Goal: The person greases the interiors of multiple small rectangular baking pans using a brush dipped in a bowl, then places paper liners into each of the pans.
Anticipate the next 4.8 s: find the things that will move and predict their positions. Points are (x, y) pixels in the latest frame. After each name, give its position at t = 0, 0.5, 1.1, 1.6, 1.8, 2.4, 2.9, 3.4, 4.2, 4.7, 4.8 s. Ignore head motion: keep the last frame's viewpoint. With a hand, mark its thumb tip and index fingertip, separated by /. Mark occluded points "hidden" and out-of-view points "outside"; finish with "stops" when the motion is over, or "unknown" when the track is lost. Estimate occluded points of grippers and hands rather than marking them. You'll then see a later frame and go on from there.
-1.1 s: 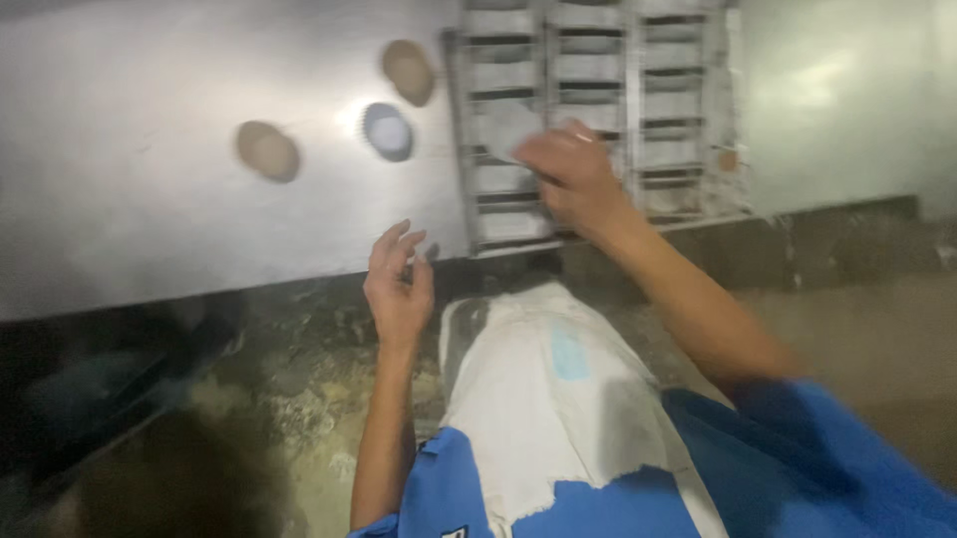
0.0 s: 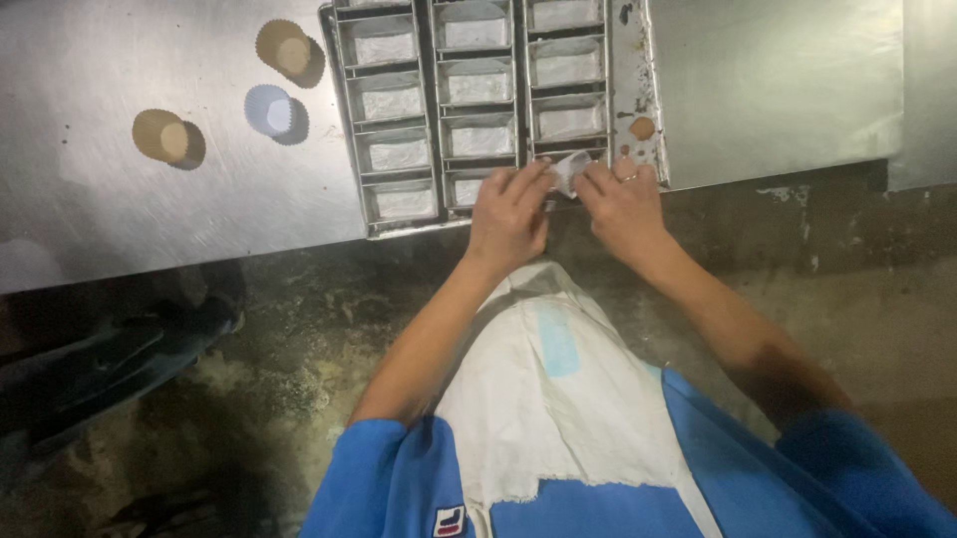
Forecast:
brown cupcake liner: (160, 136) (160, 136) (160, 136) (160, 136) (160, 136) (160, 136) (160, 136) (160, 136) (160, 136) (233, 157) (256, 159)
brown cupcake liner: (284, 48) (284, 48) (284, 48) (284, 48) (284, 48) (284, 48) (284, 48) (284, 48) (284, 48) (276, 132) (253, 164)
light blue cupcake liner: (269, 111) (269, 111) (269, 111) (269, 111) (269, 111) (269, 111) (269, 111) (269, 111) (269, 111) (269, 111) (268, 187)
metal tray with small rectangular pans: (490, 93) (490, 93) (490, 93) (490, 93) (490, 93) (490, 93) (490, 93) (433, 107) (253, 191) stops
left hand: (539, 210)/(553, 175) (530, 208)/(543, 171) (529, 215)/(549, 183) (522, 206)/(541, 176) (522, 197)/(537, 178) (539, 171)/(546, 113) (538, 155)/(556, 130) (352, 177)/(322, 175) (258, 189)/(225, 187) (244, 151)/(252, 153) (265, 155)/(271, 160)
right hand: (597, 201)/(576, 179) (591, 195)/(578, 173) (594, 196)/(579, 168) (594, 193)/(590, 173) (596, 192)/(593, 177) (570, 165)/(563, 121) (580, 162)/(572, 130) (601, 112)/(607, 88) (381, 137)/(365, 109) (381, 146)/(359, 140) (343, 159)/(326, 154)

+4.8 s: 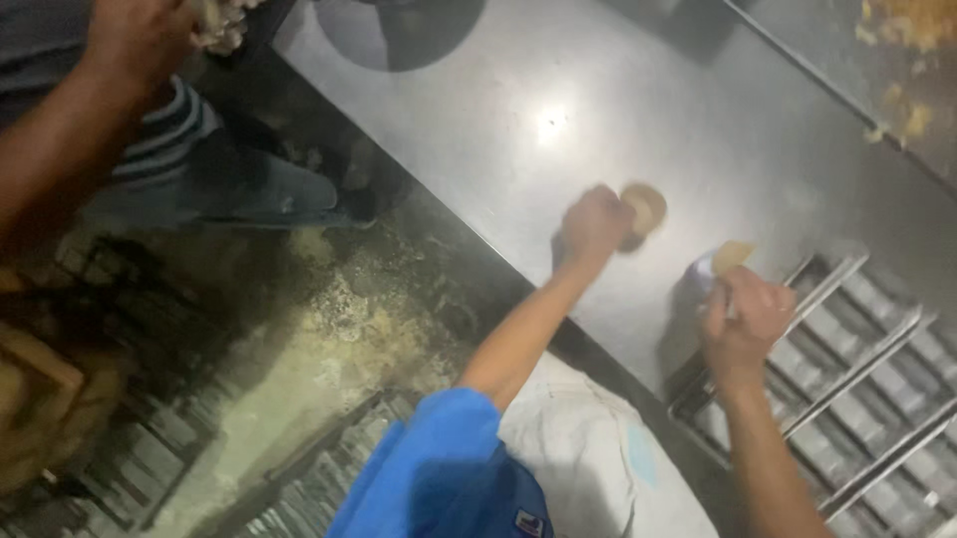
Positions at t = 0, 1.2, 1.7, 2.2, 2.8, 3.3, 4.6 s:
light blue cupcake liner: (707, 275) outside hidden hidden hidden hidden hidden
metal tray with small rectangular pans: (845, 418) (845, 418) (845, 418) (845, 418) (845, 418) (902, 395) (738, 152)
left hand: (623, 200)/(612, 201) (530, 249)/(530, 239) (526, 263)/(527, 249) (532, 265)/(537, 242) (585, 241)/(621, 242) (718, 345)/(705, 327) (590, 182)/(572, 143)
right hand: (715, 280)/(715, 269) outside outside outside (610, 283)/(614, 261) (920, 493)/(900, 495) (762, 327)/(763, 320)

